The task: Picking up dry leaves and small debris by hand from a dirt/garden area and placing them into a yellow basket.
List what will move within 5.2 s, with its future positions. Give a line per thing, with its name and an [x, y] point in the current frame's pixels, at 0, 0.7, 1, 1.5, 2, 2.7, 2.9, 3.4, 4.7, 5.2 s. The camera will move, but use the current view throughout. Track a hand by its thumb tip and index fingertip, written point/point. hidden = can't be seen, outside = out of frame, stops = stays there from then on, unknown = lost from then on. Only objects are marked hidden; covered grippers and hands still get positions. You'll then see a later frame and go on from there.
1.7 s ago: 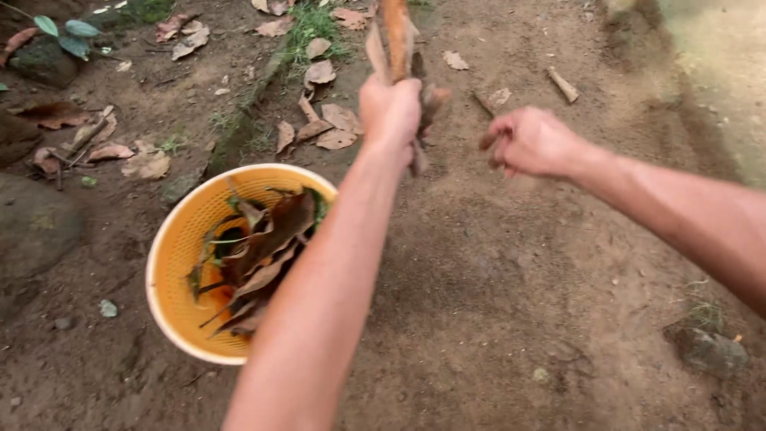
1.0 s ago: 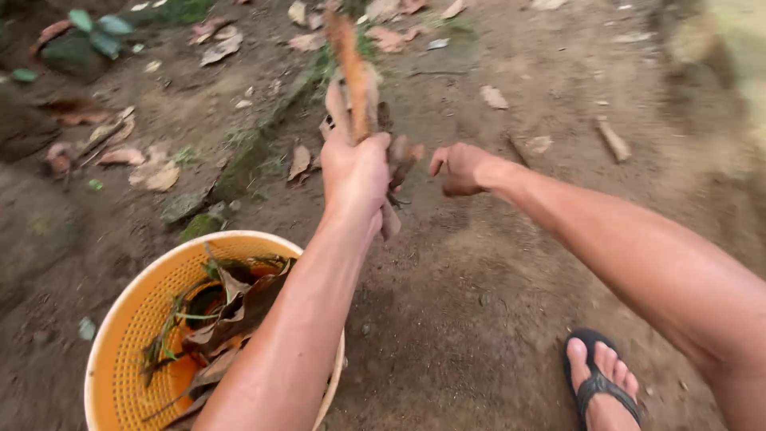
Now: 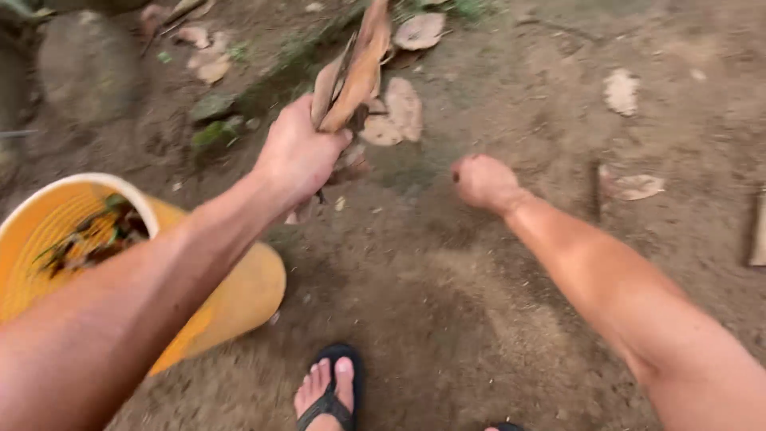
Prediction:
bunch of dry leaves with a long orange leaf: [347, 90] [418, 166] [419, 174] [427, 174] [418, 188] [415, 197] [416, 193] [461, 173] [459, 180] [442, 199]
narrow dark brown leaf: [600, 192] [535, 168] [475, 162] hidden hidden hidden hidden hidden hidden hidden
small flat brown leaf: [637, 187] [637, 187] [637, 187] [637, 187] [612, 195] [580, 206] [572, 207] [481, 173] hidden hidden
rolled tan leaf: [759, 230] [759, 230] [759, 230] [759, 230] [759, 230] [759, 230] [759, 230] [759, 230] [687, 212] [472, 200]
left hand: [348, 140]/[335, 122] [420, 185]/[420, 183] [429, 188]/[429, 183] [442, 189]/[436, 176] [432, 204]/[412, 187] [429, 214]/[411, 192] [429, 212]/[413, 192] [483, 188]/[479, 182] [475, 200]/[466, 186] [461, 198]/[453, 196]
right hand: [465, 187]/[460, 182] [543, 195]/[548, 188] [487, 188]/[485, 183] [481, 199]/[473, 190] [592, 200]/[564, 173] [587, 206]/[578, 194] [589, 204]/[580, 211] [479, 187]/[476, 175] [640, 243]/[668, 239] [475, 219]/[476, 203]

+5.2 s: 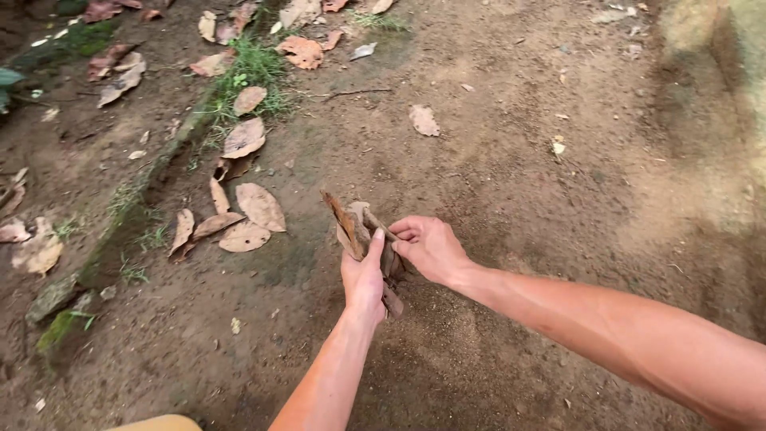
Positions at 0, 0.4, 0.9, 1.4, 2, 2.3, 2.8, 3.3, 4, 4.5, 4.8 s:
yellow plastic basket: [156, 424] [156, 424] [156, 424] [156, 424] [156, 424] [156, 424] outside [234, 225] [504, 86] [529, 159] [529, 159]
bunch of dry leaves with a long orange leaf: [363, 239] [314, 213] [270, 223] [123, 276] outside outside outside hidden hidden hidden hidden
rolled tan leaf: [383, 232] [330, 247] hidden hidden hidden hidden hidden hidden hidden hidden hidden
left hand: [377, 232]/[372, 233] [335, 223]/[316, 211] [276, 259]/[252, 229] [115, 343]/[93, 308] outside outside/[57, 422] outside/[138, 429] [153, 211]/[161, 206] [397, 136]/[391, 109] [282, 155]/[295, 145] [202, 197]/[211, 183]
right hand: [396, 246]/[392, 231] [353, 233]/[343, 227] [302, 261]/[303, 223] [224, 304]/[206, 270] outside outside outside [246, 261]/[267, 235] [476, 111]/[491, 81] [357, 159]/[350, 155] [290, 193]/[277, 178]

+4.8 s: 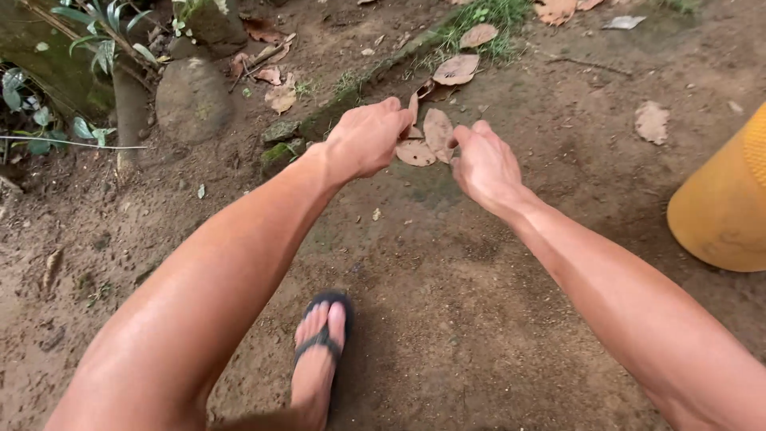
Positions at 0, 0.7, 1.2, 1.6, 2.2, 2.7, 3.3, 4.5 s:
slender pointed tan leaf: [345, 157] [341, 164] [352, 150] [361, 138] [371, 126] [351, 116] [354, 119] [328, 118]
folded brown leaf: [378, 156] [378, 156] [378, 156] [397, 149] [377, 141] [386, 127] [385, 146] hidden
left hand: [391, 144]/[401, 133] [389, 160]/[373, 151] [401, 142]/[404, 137] [383, 149]/[383, 144] [380, 128]/[373, 135] [359, 130]/[347, 124] [358, 126]/[352, 131] [342, 129]/[337, 132]
right hand: [464, 165]/[454, 147] [480, 160]/[468, 156] [448, 131]/[444, 131] [416, 162]/[415, 151] [375, 143]/[370, 141] [389, 150]/[390, 141] [394, 159]/[396, 151] [414, 167]/[416, 159]

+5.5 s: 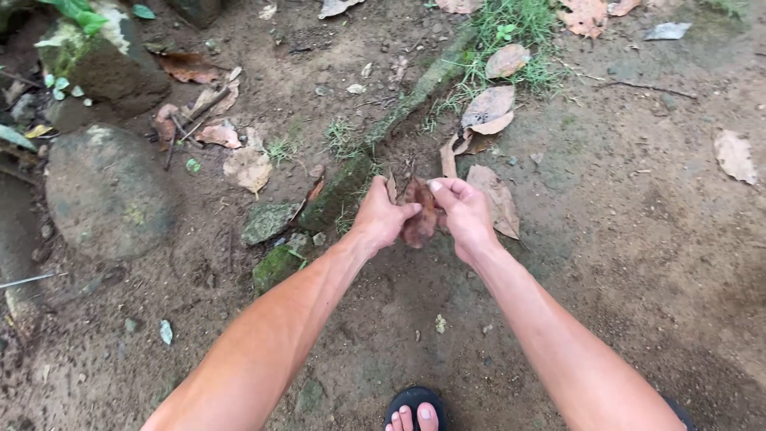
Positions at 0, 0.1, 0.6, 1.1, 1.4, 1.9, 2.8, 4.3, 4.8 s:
oval leaf with dark spots: [419, 215] [412, 207] [397, 203] hidden hidden hidden hidden hidden hidden
large oval tan leaf: [494, 200] [494, 200] [479, 187] [389, 173] [364, 149] [376, 160] hidden hidden hidden
narrow curled tan leaf: [449, 157] [449, 157] [449, 157] [449, 157] [449, 157] [434, 163] hidden hidden hidden
bunch of brown leaves and twigs: hidden hidden hidden [392, 189] [375, 170] [379, 180] [380, 159] [422, 187] [424, 187]
left hand: [421, 204]/[402, 190] [415, 202]/[392, 179] [399, 199]/[389, 184] [390, 164]/[390, 177] [387, 168]/[366, 162] [389, 178]/[367, 169] [390, 162]/[363, 148] [427, 191]/[418, 182] [432, 188]/[421, 178]
right hand: [437, 181]/[430, 182] [455, 190]/[456, 187] [497, 210]/[504, 204] [407, 197]/[408, 189] [428, 185]/[431, 175] [445, 195]/[440, 184] [485, 156]/[483, 146] [565, 191]/[575, 175] [537, 187]/[541, 183]

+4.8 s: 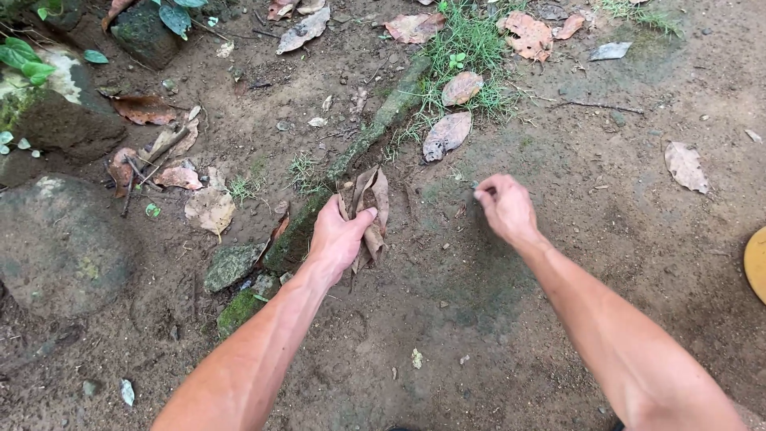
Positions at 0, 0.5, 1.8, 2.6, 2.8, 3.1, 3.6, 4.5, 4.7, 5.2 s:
bunch of brown leaves and twigs: [366, 212] [357, 214] [287, 191] [191, 198] [183, 200] [172, 198] [180, 223] [175, 237] [172, 241] [169, 246]
left hand: [373, 212]/[362, 202] [363, 215]/[350, 203] [298, 189]/[280, 173] [198, 203]/[176, 194] [192, 201]/[162, 190] [176, 205]/[149, 191] [185, 221]/[192, 217] [173, 235]/[159, 225] [173, 241]/[166, 228] [168, 246]/[155, 235]
right hand: [478, 194]/[481, 190] [459, 212]/[460, 206] [314, 204]/[305, 183] [239, 234]/[237, 235] [243, 238]/[241, 232] [223, 249]/[234, 233] [230, 224]/[232, 208] [285, 200]/[286, 189] [285, 202]/[283, 185] [289, 190]/[292, 192]

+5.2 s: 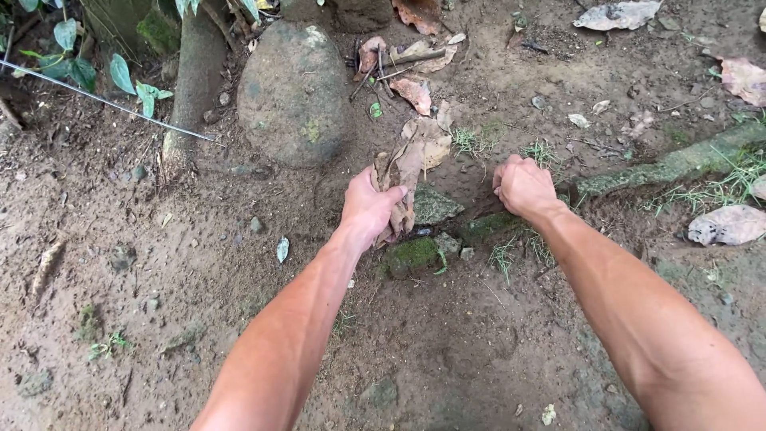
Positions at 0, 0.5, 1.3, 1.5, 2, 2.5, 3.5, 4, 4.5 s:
bunch of brown leaves and twigs: [399, 189] [408, 182] [452, 213] [489, 245] [678, 299] outside hidden hidden hidden
left hand: [403, 191]/[388, 171] [411, 187]/[400, 166] [463, 211]/[460, 179] [496, 238]/[494, 215] [675, 286]/[665, 259] outside outside outside outside
right hand: [502, 187]/[502, 189] [468, 250]/[466, 245] [485, 258]/[487, 259] [520, 250]/[509, 248] [659, 299]/[649, 293] outside outside unknown

